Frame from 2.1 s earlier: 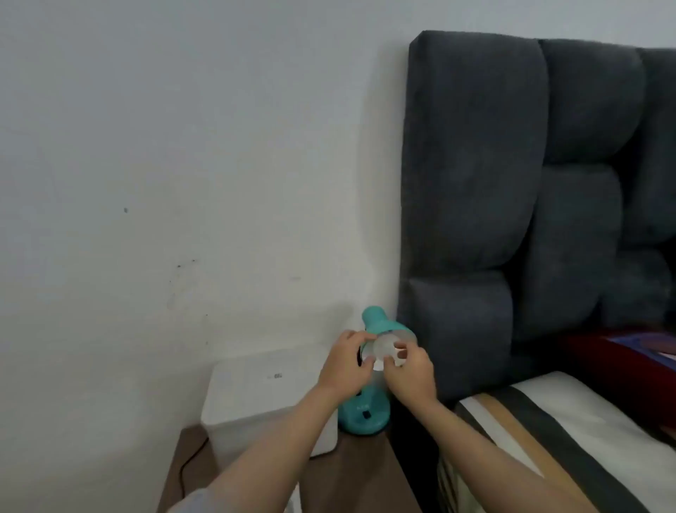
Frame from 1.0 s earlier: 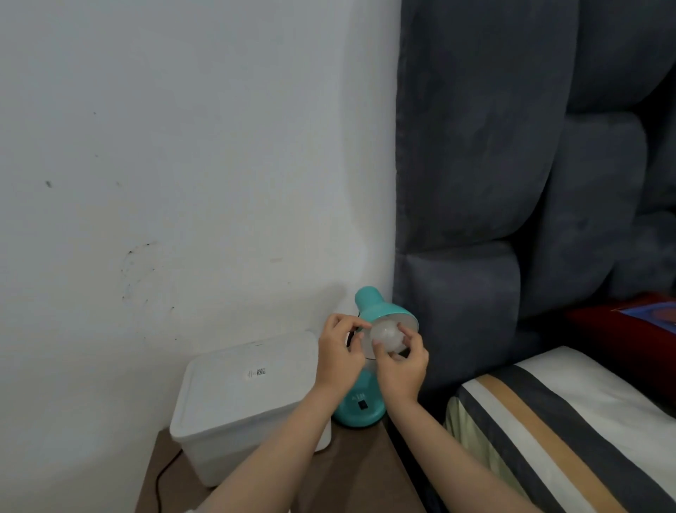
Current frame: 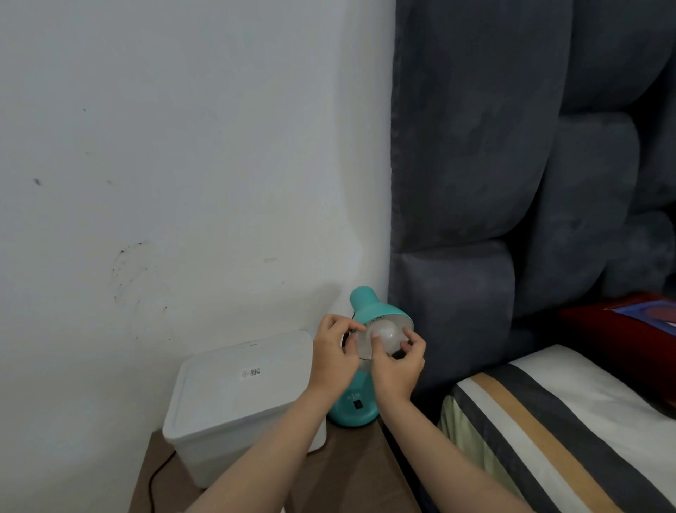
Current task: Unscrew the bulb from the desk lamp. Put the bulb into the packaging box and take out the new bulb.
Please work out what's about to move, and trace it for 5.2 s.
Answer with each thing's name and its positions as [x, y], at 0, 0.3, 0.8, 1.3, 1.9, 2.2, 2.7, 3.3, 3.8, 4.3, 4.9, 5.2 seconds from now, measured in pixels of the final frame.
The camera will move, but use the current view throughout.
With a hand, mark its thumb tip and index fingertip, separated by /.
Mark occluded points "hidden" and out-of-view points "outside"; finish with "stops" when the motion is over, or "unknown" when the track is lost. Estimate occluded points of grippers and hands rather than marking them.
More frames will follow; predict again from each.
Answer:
white light bulb: [383, 336] [382, 337] [382, 336] [382, 338] [380, 341] [380, 341] [388, 355] [318, 482] [296, 503] [291, 505] outside outside
left hand: [353, 335]/[364, 330] [352, 335]/[364, 328] [352, 334]/[364, 328] [353, 335]/[363, 330] [352, 335]/[363, 331] [354, 333]/[363, 331] [351, 343]/[360, 333] [258, 476]/[245, 455] [247, 497]/[231, 469] [247, 502]/[236, 476] outside/[231, 488] outside/[229, 480]
right hand: [374, 334]/[400, 328] [369, 342]/[391, 324] [372, 333]/[400, 322] [374, 334]/[401, 326] [369, 347]/[388, 329] [378, 332]/[397, 330] [375, 354]/[399, 347] [313, 459]/[338, 460] [293, 486]/[314, 489] [284, 492]/[291, 468] [267, 511]/[270, 479] [259, 512]/[270, 453]

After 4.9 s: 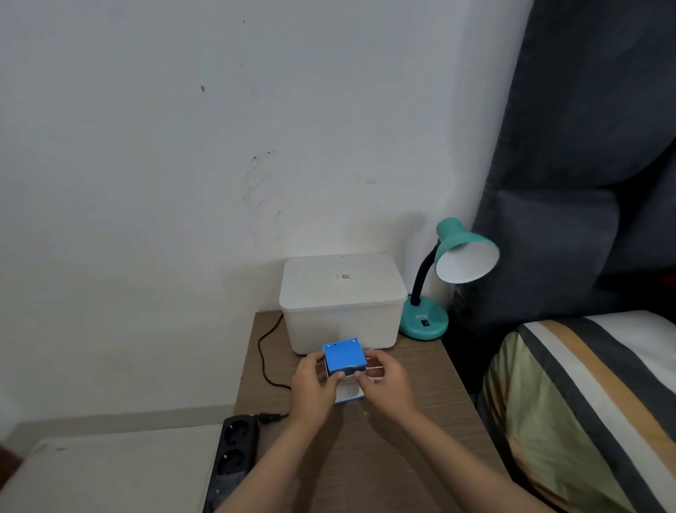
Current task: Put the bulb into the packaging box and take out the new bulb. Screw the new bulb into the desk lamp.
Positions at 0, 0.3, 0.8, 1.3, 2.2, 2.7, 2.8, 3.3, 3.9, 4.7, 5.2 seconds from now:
white light bulb: hidden [342, 372] [342, 372] [340, 370] [386, 375] [396, 401] [397, 407] [388, 397] [462, 327] [475, 265] [469, 260]
blue and white bulb packaging box: [345, 370] [344, 380] [343, 378] [341, 381] [343, 378] [342, 381] [342, 381] [342, 374] [359, 384] stops
left hand: [342, 372]/[328, 352] [341, 379]/[328, 345] [343, 384]/[330, 340] [345, 386]/[323, 342] [344, 382]/[334, 350] [339, 381]/[332, 356] [339, 380]/[332, 361] [339, 372]/[332, 358] [401, 309]/[396, 283] [445, 255]/[459, 247] [440, 254]/[456, 247]
right hand: [356, 372]/[359, 352] [352, 369]/[360, 333] [347, 364]/[353, 331] [332, 377]/[340, 353] [355, 326]/[358, 313] [357, 364]/[357, 362] [356, 370]/[356, 369] [366, 350]/[367, 357] [476, 297]/[468, 309] [458, 273]/[483, 255] [452, 264]/[475, 256]

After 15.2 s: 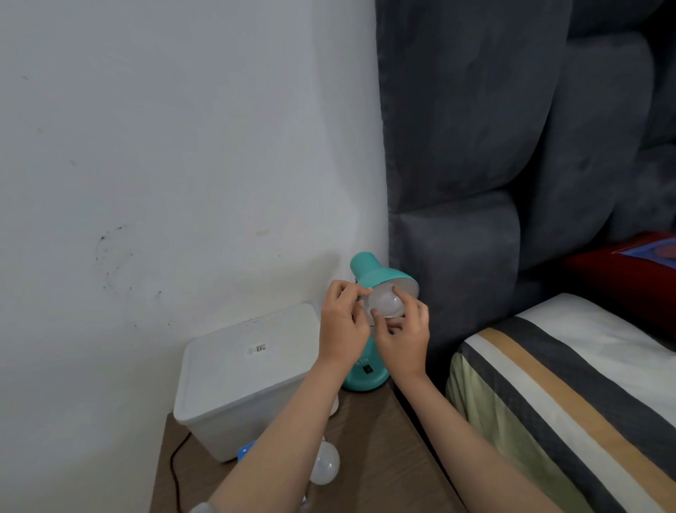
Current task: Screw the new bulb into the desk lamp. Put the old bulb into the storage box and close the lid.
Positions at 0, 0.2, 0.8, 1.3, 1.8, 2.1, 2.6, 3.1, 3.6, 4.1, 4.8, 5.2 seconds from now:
white storage box lid: [254, 354] [254, 354] [254, 354] [254, 354] [254, 354] [254, 354] [254, 354] [254, 354] [254, 354] [256, 353] [260, 349] [323, 508]
left hand: [354, 305]/[369, 294] [355, 304]/[371, 293] [356, 304]/[370, 293] [354, 305]/[368, 294] [356, 304]/[370, 293] [354, 305]/[369, 295] [355, 304]/[370, 293] [358, 307]/[369, 294] [262, 380]/[216, 355] [241, 401]/[194, 374] [233, 429]/[181, 394] outside
right hand: [376, 313]/[392, 289] [375, 312]/[395, 290] [375, 307]/[396, 289] [370, 312]/[391, 290] [371, 307]/[393, 290] [372, 313]/[391, 290] [372, 312]/[392, 288] [373, 316]/[395, 291] [285, 372]/[308, 320] [276, 387]/[302, 326] [283, 413]/[310, 326] outside/[389, 488]

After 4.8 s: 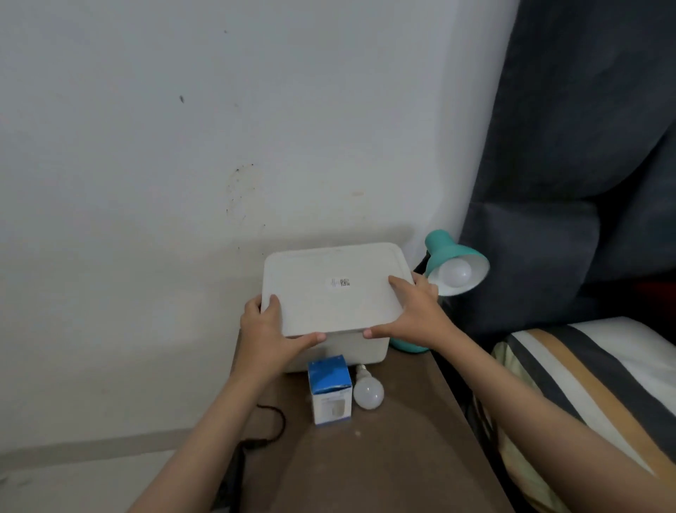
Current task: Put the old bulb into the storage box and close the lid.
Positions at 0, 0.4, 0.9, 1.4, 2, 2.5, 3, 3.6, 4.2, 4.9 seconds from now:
white light bulb: [368, 389] [368, 389] [368, 389] [368, 389] [375, 381] [349, 290] [337, 285] [341, 291] [341, 291] hidden
white storage box lid: [338, 288] [368, 422] [372, 491] [378, 498] [378, 498] [378, 498] [378, 498] [378, 498] [375, 483] [333, 302]
left hand: [325, 333]/[285, 300] outside/[297, 444] outside [324, 414]/[279, 379] [307, 319]/[265, 304] [308, 314]/[273, 305] [309, 316]/[273, 305] [320, 409]/[284, 388] outside/[304, 508] [302, 325]/[282, 320]
right hand: [363, 333]/[390, 276] outside/[438, 412] outside/[435, 489] [375, 409]/[389, 389] [370, 378]/[380, 369] [349, 296]/[349, 278] [341, 289]/[343, 271] [394, 407]/[397, 381] outside/[441, 477] [373, 310]/[380, 298]

